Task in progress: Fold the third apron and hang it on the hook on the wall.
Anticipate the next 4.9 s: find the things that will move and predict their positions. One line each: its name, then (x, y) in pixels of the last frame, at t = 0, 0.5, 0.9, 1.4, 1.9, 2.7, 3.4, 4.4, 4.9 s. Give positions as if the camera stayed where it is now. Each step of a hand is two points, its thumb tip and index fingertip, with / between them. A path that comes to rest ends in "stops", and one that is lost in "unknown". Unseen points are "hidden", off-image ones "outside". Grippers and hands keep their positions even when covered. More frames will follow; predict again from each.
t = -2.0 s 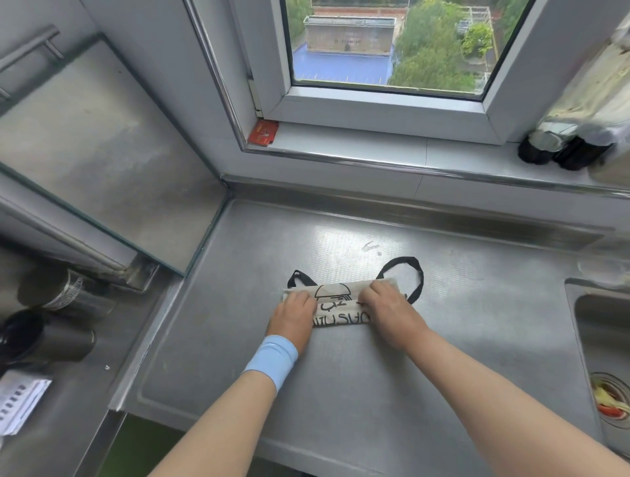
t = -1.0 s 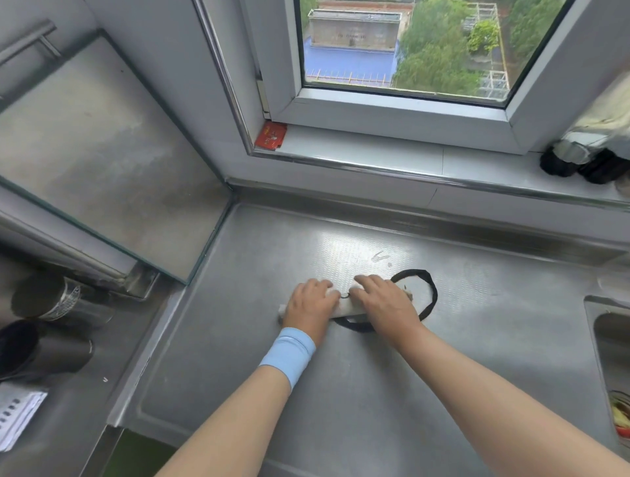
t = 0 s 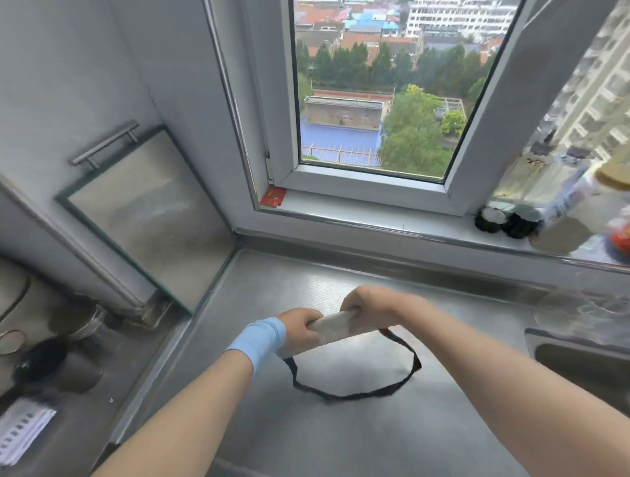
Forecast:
beige apron with black straps: (333, 327) (308, 330) (282, 328) (188, 284) (137, 245) (140, 164) (131, 169) (155, 258) (272, 359)
left hand: (313, 338)/(319, 334) (313, 365)/(321, 336) (291, 362)/(293, 346) (214, 316)/(230, 298) (167, 290)/(191, 237) (162, 156)/(180, 172) (115, 174)/(149, 166) (173, 270)/(171, 262) (249, 371)/(250, 376)
right hand: (353, 327)/(352, 323) (337, 330)/(313, 293) (311, 301)/(300, 284) (190, 258)/(189, 261) (100, 223)/(126, 207) (103, 234)/(206, 155) (227, 219)/(217, 236) (226, 287)/(224, 294) (281, 337)/(278, 346)

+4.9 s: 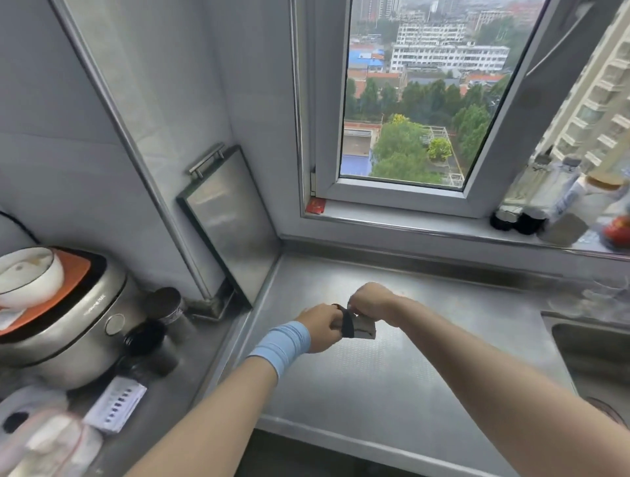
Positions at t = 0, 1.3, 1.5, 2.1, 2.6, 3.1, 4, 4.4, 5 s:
beige apron with black straps: (352, 324) (350, 377) (350, 384) (349, 392) (351, 376) (372, 306) (272, 68) outside outside
left hand: (338, 332)/(339, 335) (345, 376)/(356, 370) (349, 378)/(353, 378) (344, 380)/(346, 377) (350, 372)/(347, 364) (367, 281)/(364, 294) (259, 36)/(255, 21) outside outside
right hand: (356, 308)/(354, 315) (351, 380)/(351, 374) (354, 381)/(353, 378) (350, 379)/(353, 378) (356, 354)/(356, 357) (363, 267)/(362, 271) (281, 16)/(276, 32) outside outside

